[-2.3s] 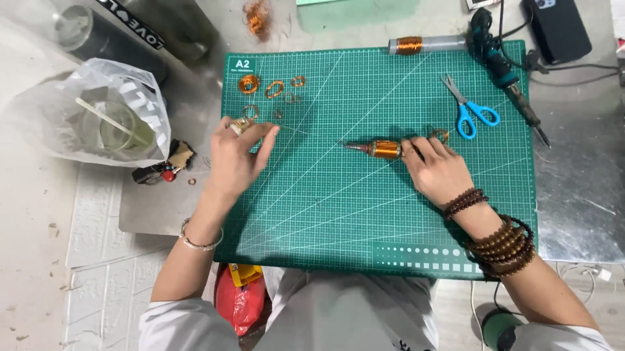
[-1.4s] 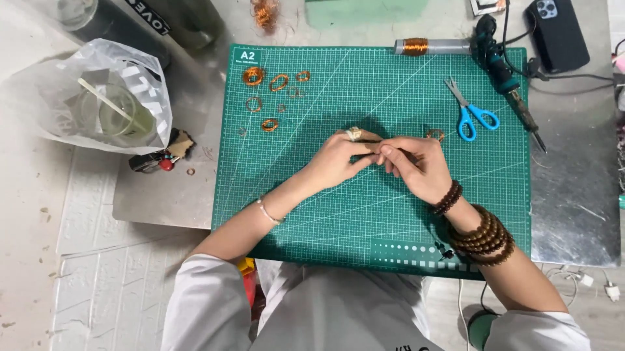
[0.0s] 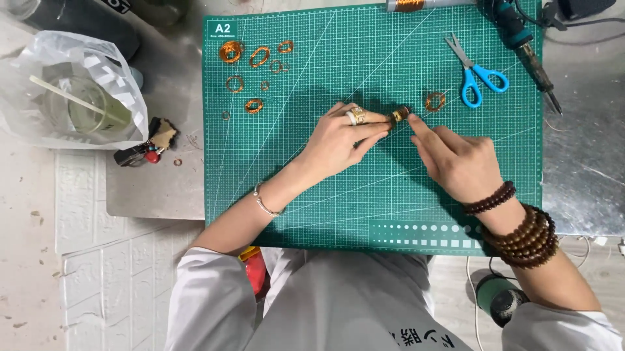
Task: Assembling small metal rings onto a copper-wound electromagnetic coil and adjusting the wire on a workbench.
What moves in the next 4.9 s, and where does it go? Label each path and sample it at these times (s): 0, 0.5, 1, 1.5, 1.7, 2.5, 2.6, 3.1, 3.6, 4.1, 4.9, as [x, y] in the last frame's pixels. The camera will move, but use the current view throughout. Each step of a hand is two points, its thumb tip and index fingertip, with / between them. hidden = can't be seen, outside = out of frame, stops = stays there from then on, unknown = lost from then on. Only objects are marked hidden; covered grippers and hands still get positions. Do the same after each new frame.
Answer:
left hand: [384, 132]/[387, 129] [378, 138]/[379, 132] [373, 130]/[375, 126] [374, 130]/[376, 125] [376, 128]/[378, 124] [382, 124]/[385, 118] [382, 124]/[384, 118] [381, 120]/[386, 111] [393, 144]/[381, 144] [379, 138]/[367, 128] [370, 127]/[373, 107]
right hand: [422, 134]/[410, 121] [422, 128]/[424, 131] [466, 123]/[463, 128] [544, 106]/[538, 111] [537, 108]/[531, 104] [432, 156]/[432, 154] [437, 155]/[434, 155] [434, 112]/[432, 115] [436, 115]/[434, 121] [440, 104]/[437, 110] [446, 91]/[449, 90]

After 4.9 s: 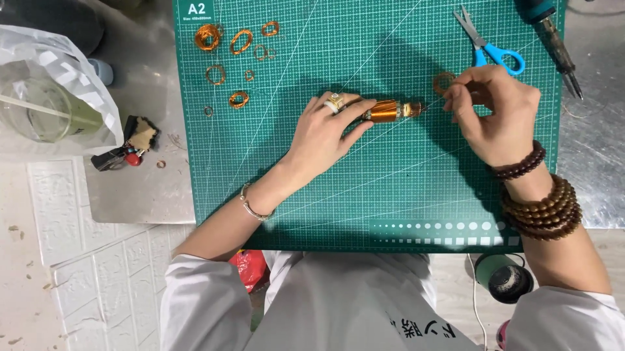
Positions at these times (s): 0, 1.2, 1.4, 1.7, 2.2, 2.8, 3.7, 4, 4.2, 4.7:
left hand: [370, 123]/[372, 100] [394, 138]/[395, 135] [393, 136]/[392, 134] [371, 125]/[368, 128] [356, 115]/[357, 98] [364, 120]/[365, 108] [365, 121]/[368, 105] [365, 121]/[368, 106] stops
right hand: [458, 83]/[461, 82] [415, 136]/[403, 129] [409, 132]/[402, 130] [423, 111]/[423, 111] [427, 110]/[428, 106] [420, 109]/[423, 107] [414, 122]/[420, 103] [421, 118]/[424, 110] [418, 111]/[423, 112] [414, 112]/[417, 114]

